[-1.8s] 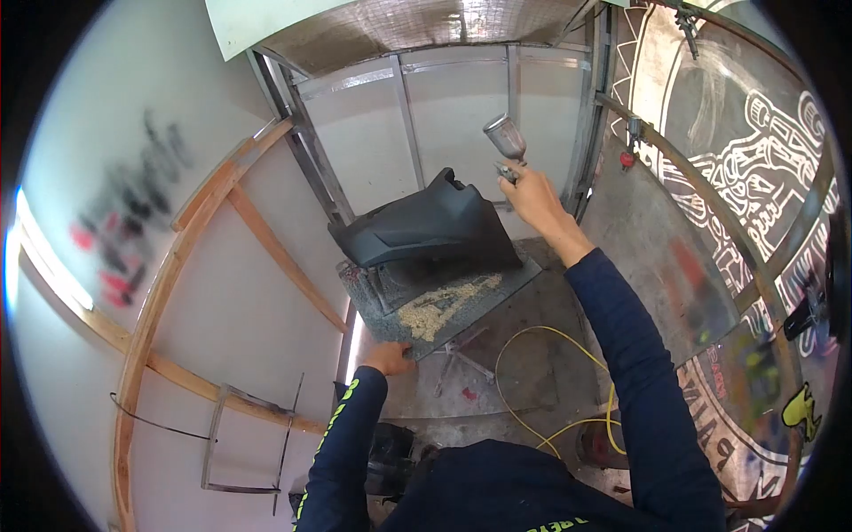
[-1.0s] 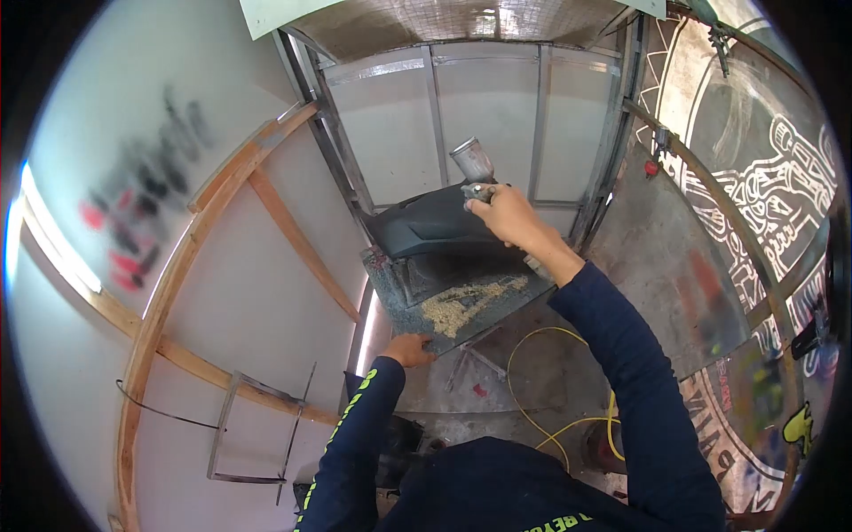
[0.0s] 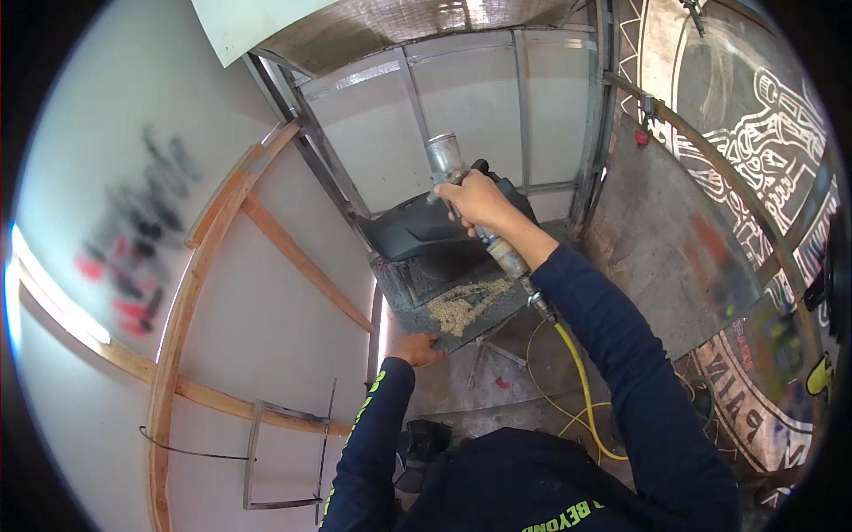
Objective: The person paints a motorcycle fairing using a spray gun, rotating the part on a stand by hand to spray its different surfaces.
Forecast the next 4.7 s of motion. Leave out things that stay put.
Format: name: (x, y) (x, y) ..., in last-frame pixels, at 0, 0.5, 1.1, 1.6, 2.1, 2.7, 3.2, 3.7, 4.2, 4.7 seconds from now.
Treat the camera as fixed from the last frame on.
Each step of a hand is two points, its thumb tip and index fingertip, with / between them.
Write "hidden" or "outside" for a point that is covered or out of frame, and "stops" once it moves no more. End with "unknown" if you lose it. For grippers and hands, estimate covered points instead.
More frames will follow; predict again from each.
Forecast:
silver spray gun with paint cup: (451, 180) (524, 152) (566, 146) (563, 159) (538, 169) (533, 175) (543, 168) (482, 150) (458, 165) (529, 135)
dark grey motorcycle fairing: (434, 223) (434, 223) (462, 219) (456, 218) (455, 216) (452, 218) (452, 219) (440, 226) (444, 227) (463, 222)
paint-stained rotating stand: (457, 301) (472, 293) (476, 293) (471, 291) (468, 286) (463, 298) (472, 297) (465, 295) (465, 292) (481, 284)
yellow air hose: (584, 386) (624, 386) (619, 374) (609, 378) (596, 382) (594, 384) (597, 385) (560, 372) (585, 362) (633, 379)
left hand: (443, 353)/(436, 334) (443, 348)/(434, 332) (430, 344)/(416, 327) (424, 340)/(406, 321) (464, 350)/(447, 343) (471, 351)/(469, 344) (449, 341)/(444, 329) (431, 341)/(422, 309) (451, 356)/(449, 324) (473, 359)/(471, 329)
right hand: (437, 185)/(448, 198) (512, 163)/(524, 178) (552, 159)/(553, 144) (551, 173)/(551, 161) (525, 180)/(525, 163) (520, 188)/(518, 169) (529, 180)/(529, 162) (468, 149)/(471, 164) (442, 167)/(452, 179) (520, 146)/(530, 152)

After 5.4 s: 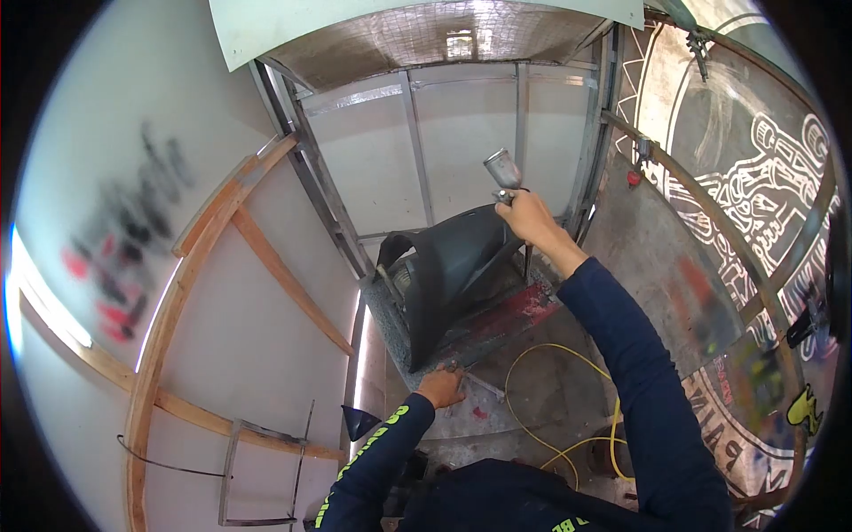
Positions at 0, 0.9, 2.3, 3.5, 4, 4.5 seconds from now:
silver spray gun with paint cup: (507, 188) (459, 217) (504, 206) (504, 216) (559, 191) (532, 215)
yellow air hose: (615, 423) (589, 421) (618, 425) (610, 427) (627, 431) (622, 431)
right hand: (498, 202)/(505, 199) (450, 224)/(458, 236) (497, 221)/(508, 228) (496, 227)/(504, 235) (549, 204)/(555, 207) (526, 230)/(524, 215)

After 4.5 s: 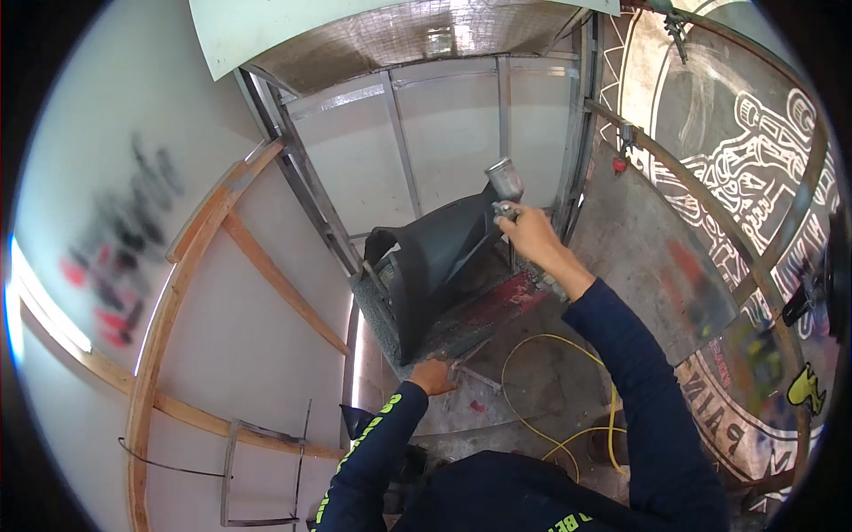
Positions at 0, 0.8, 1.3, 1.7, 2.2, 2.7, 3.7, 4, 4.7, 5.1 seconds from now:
silver spray gun with paint cup: (507, 202) (429, 232) (510, 206) (546, 184) (493, 230) (424, 250) (552, 201) (544, 214) (452, 303) (476, 244)
dark grey motorcycle fairing: (434, 253) (434, 253) (434, 253) (434, 253) (434, 253) (434, 253) (434, 253) (443, 262) (426, 277) (432, 276)
yellow air hose: (611, 415) (555, 422) (605, 419) (618, 420) (601, 431) (562, 433) (620, 418) (613, 415) (586, 443) (573, 430)
left hand: (455, 385)/(451, 358) (452, 385)/(448, 360) (454, 383)/(449, 357) (455, 381)/(448, 355) (456, 383)/(450, 356) (458, 387)/(451, 360) (456, 387)/(448, 360) (450, 393)/(442, 364) (446, 398)/(440, 370) (432, 402)/(421, 373)
right hand: (502, 217)/(500, 202) (422, 243)/(422, 250) (501, 219)/(502, 210) (538, 200)/(540, 188) (484, 245)/(484, 232) (418, 264)/(415, 254) (540, 215)/(540, 203) (535, 229)/(537, 214) (453, 323)/(445, 307) (466, 265)/(463, 243)

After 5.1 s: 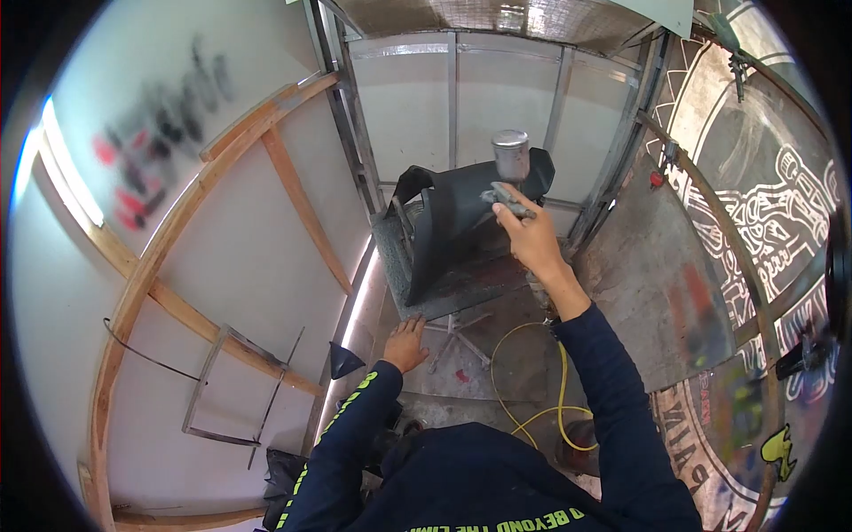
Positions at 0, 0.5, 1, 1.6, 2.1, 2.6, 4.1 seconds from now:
silver spray gun with paint cup: (511, 189) (518, 247) (592, 200) (522, 247) (470, 298) (436, 314) (456, 336)
yellow air hose: (562, 396) (577, 412) (586, 398) (579, 412) (554, 424) (565, 351) (578, 361)
left hand: (425, 348)/(422, 316) (418, 344)/(413, 311) (419, 342)/(412, 310) (426, 350)/(420, 319) (429, 354)/(423, 322) (425, 363)/(421, 332) (434, 375)/(431, 347)
right hand: (498, 204)/(499, 185) (511, 261)/(508, 242) (574, 208)/(577, 196) (513, 264)/(514, 244) (467, 316)/(465, 292) (436, 335)/(434, 314) (454, 354)/(453, 333)

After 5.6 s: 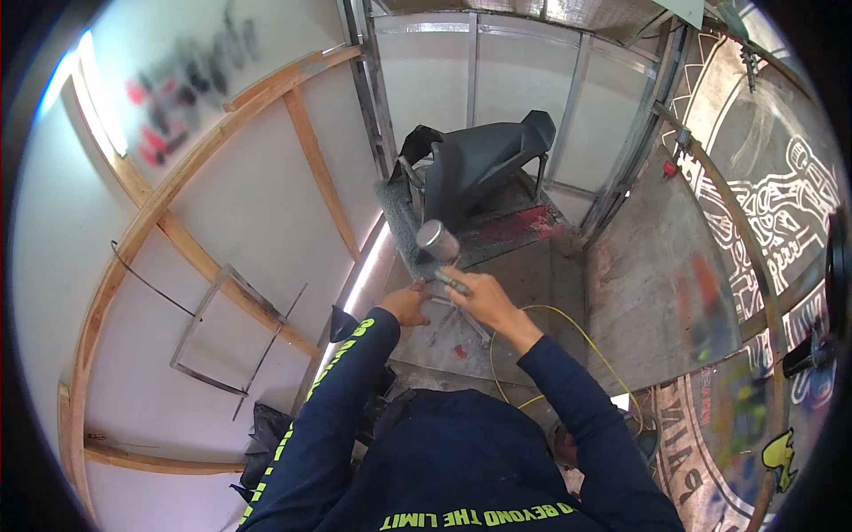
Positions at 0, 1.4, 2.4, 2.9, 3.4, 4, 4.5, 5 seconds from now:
silver spray gun with paint cup: (445, 266) (482, 220) (560, 244) (571, 230) (541, 157) (529, 143) (573, 153) (549, 145)
dark grey motorcycle fairing: (474, 160) (473, 151) (481, 154) (480, 148) (472, 143) (466, 146) (473, 143) (478, 153)
yellow air hose: (575, 325) (515, 398) (532, 401) (546, 391) (534, 352) (531, 342) (552, 347) (556, 338)
left hand: (427, 321)/(429, 295) (464, 333)/(468, 305) (452, 295)/(457, 259) (464, 298)/(470, 262) (473, 297)/(480, 263) (491, 299)/(502, 267) (479, 286)/(474, 271) (433, 285)/(418, 267)
right hand: (450, 286)/(445, 265) (482, 236)/(478, 213) (545, 245)/(549, 233) (558, 230)/(563, 219) (524, 161)/(530, 148) (512, 149)/(524, 135) (558, 157)/(565, 148) (534, 153)/(539, 143)

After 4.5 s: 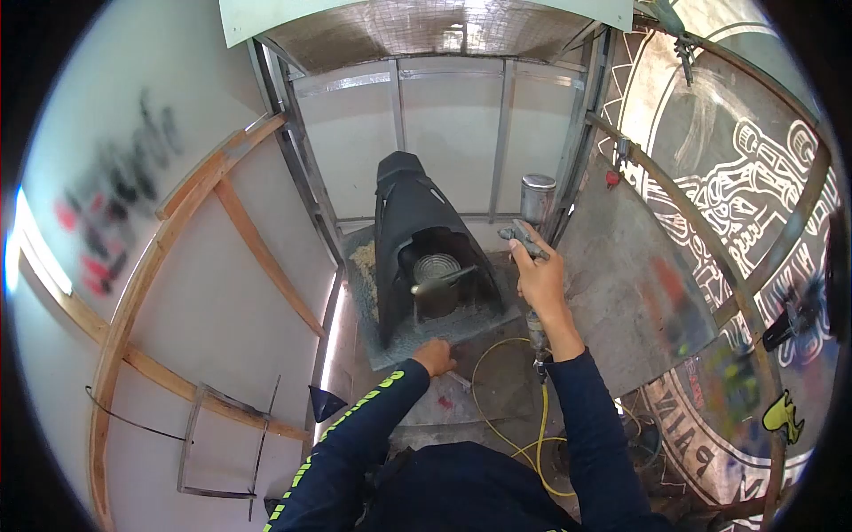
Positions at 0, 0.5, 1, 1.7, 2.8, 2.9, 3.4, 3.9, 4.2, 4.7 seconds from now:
silver spray gun with paint cup: (530, 230) (504, 228) (524, 221) (499, 161) (419, 136) (409, 137) (411, 135) (430, 131) (386, 144) (407, 127)
paint-stained rotating stand: (431, 303) (420, 301) (427, 301) (415, 293) (424, 295) (424, 296) (414, 279) (413, 282) (416, 285) (422, 282)
yellow air hose: (543, 426) (545, 419) (522, 418) (511, 377) (505, 338) (505, 338) (494, 341) (493, 356) (496, 358) (493, 351)
left hand: (454, 362)/(446, 347) (408, 368)/(389, 351) (385, 362)/(358, 336) (398, 369)/(405, 336) (437, 364)/(445, 334) (436, 358)/(444, 332) (432, 312)/(433, 273) (433, 317)/(436, 281) (436, 315)/(440, 281) (438, 312)/(442, 282)
right hand: (515, 240)/(520, 223) (491, 242)/(493, 225) (505, 229)/(511, 213) (485, 164)/(491, 154) (409, 143)/(412, 140) (399, 146)/(403, 144) (401, 145)/(408, 141) (420, 139)/(426, 134) (376, 155)/(382, 149) (395, 137)/(398, 138)

